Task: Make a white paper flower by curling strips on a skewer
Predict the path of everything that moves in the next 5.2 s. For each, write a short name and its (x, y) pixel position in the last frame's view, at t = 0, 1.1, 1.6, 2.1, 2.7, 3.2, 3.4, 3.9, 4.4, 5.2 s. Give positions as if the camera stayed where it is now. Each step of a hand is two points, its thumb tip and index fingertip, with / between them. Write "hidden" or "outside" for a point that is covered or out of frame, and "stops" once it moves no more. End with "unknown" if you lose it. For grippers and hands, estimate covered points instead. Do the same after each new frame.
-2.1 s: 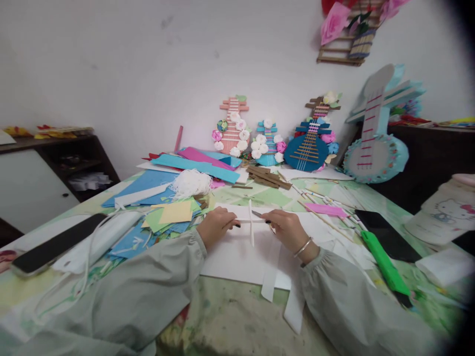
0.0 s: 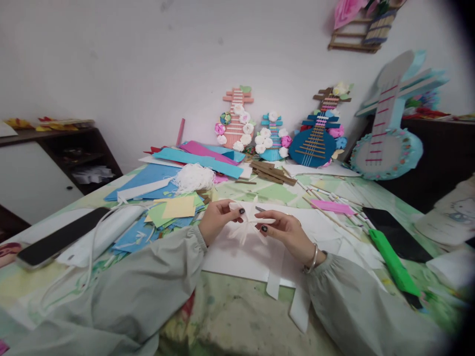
white paper flower: (247, 222) (248, 224) (247, 221) (249, 214) (250, 216) (252, 224) (252, 240) (252, 236) (263, 242) (262, 245)
wooden skewer: hidden hidden hidden (276, 211) (282, 205) (294, 210) (285, 215) (266, 212) (271, 209) (265, 217)
left hand: (246, 211)/(243, 211) (243, 209)/(250, 214) (252, 226)/(249, 207) (252, 220)/(250, 207) (250, 224)/(251, 212) (243, 204)/(247, 209) (258, 233)/(262, 215) (262, 231)/(254, 213) (259, 230)/(257, 222) (265, 233)/(258, 227)
right hand: (261, 229)/(257, 217) (324, 211)/(320, 207) (332, 204)/(330, 202) (263, 230)/(265, 226) (270, 223)/(267, 217) (276, 223)/(273, 223) (271, 228)/(270, 231) (262, 224)/(263, 224) (265, 224)/(269, 227) (266, 230)/(268, 220)

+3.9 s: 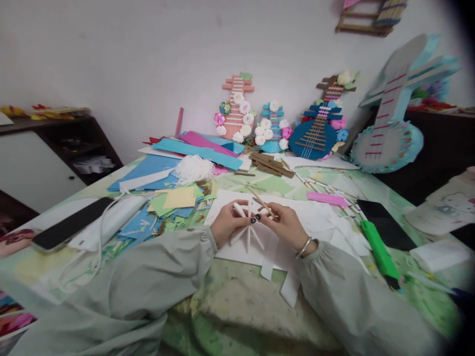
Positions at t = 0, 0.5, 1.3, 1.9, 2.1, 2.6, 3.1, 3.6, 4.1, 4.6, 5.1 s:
white paper flower: (249, 225) (259, 231) (258, 233) (258, 235) (258, 239) (258, 240) (258, 244) (252, 235) (255, 241) stops
wooden skewer: (262, 204) (267, 201) (262, 208) (263, 204) (267, 204) (265, 204) (266, 207) (313, 199) (298, 221) (274, 208) (268, 218)
left hand: (258, 221)/(251, 205) (255, 220)/(253, 213) (261, 222)/(255, 217) (262, 224)/(258, 220) (265, 228)/(262, 223) (265, 227)/(262, 220) (268, 228)/(261, 223) (260, 221)/(252, 213) (262, 228)/(256, 219) stops
right hand: (258, 214)/(259, 214) (261, 214)/(265, 217) (261, 220)/(264, 211) (261, 216)/(267, 216) (263, 216)/(270, 216) (261, 217)/(271, 217) (260, 222)/(270, 218) (312, 191)/(298, 200) (291, 212)/(282, 194) (274, 223)/(269, 220) (261, 232)/(266, 231)

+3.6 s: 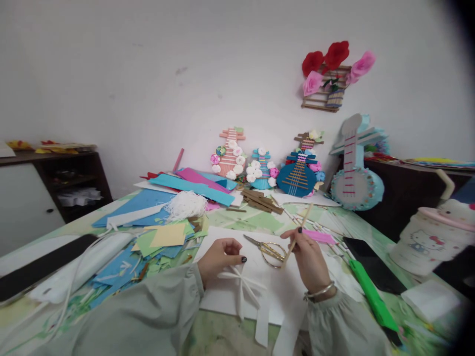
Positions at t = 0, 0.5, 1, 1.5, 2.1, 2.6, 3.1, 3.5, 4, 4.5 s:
white paper flower: (241, 278) (244, 285) (245, 286) (247, 286) (248, 285) (248, 287) (251, 283) stops
wooden skewer: (296, 236) (284, 260) (262, 246) (256, 257) (258, 255) (256, 256) (257, 256) (256, 256) (254, 255) (253, 254)
left hand: (248, 261)/(242, 252) (251, 269)/(245, 258) (252, 269)/(247, 259) (252, 268)/(247, 260) (250, 267)/(246, 254) (251, 268)/(248, 254) (251, 274)/(248, 252) (251, 274)/(248, 254) (252, 273)/(246, 256) (252, 279)/(248, 256)
right hand: (294, 229)/(284, 238) (277, 250)/(269, 232) (262, 263)/(258, 260) (249, 273)/(255, 272) (250, 270)/(256, 268) (249, 276)/(256, 275) (250, 273)/(259, 271) (249, 275)/(258, 271) (249, 270)/(256, 271) (248, 272)/(260, 273)

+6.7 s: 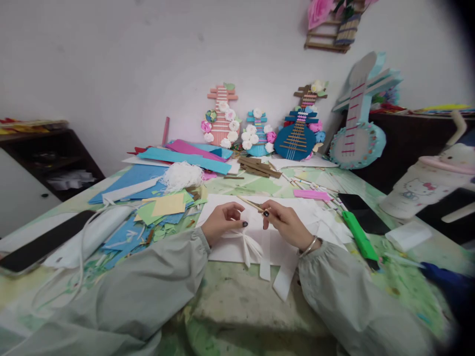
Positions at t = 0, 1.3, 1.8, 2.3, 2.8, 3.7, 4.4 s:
wooden skewer: (257, 208) (263, 214) (258, 225) (258, 221) (259, 220) (261, 219) (258, 224)
left hand: (250, 225)/(244, 213) (250, 224)/(249, 220) (253, 227)/(253, 222) stops
right hand: (266, 214)/(261, 215) (256, 222)/(251, 213) (253, 229)/(247, 215) (262, 219)/(252, 219) (262, 221)/(247, 216) (260, 221)/(247, 219) (255, 224)/(256, 227)

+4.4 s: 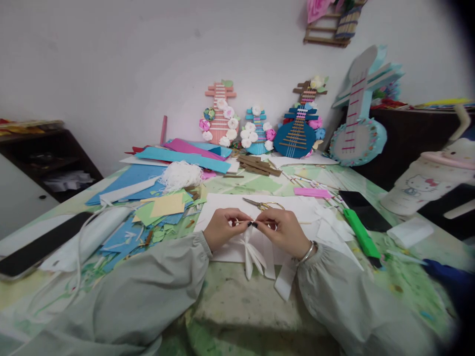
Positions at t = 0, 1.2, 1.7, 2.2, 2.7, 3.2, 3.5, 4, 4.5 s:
wooden skewer: (258, 223) (263, 224) (264, 223) (272, 221) stops
left hand: (250, 222)/(253, 222) (252, 227)/(255, 229) (251, 226)/(254, 229) (255, 231)/(254, 233) (256, 233)/(248, 236) (257, 233)/(252, 237) (257, 234)/(250, 237) (258, 233)/(258, 231) (258, 224)/(256, 233)

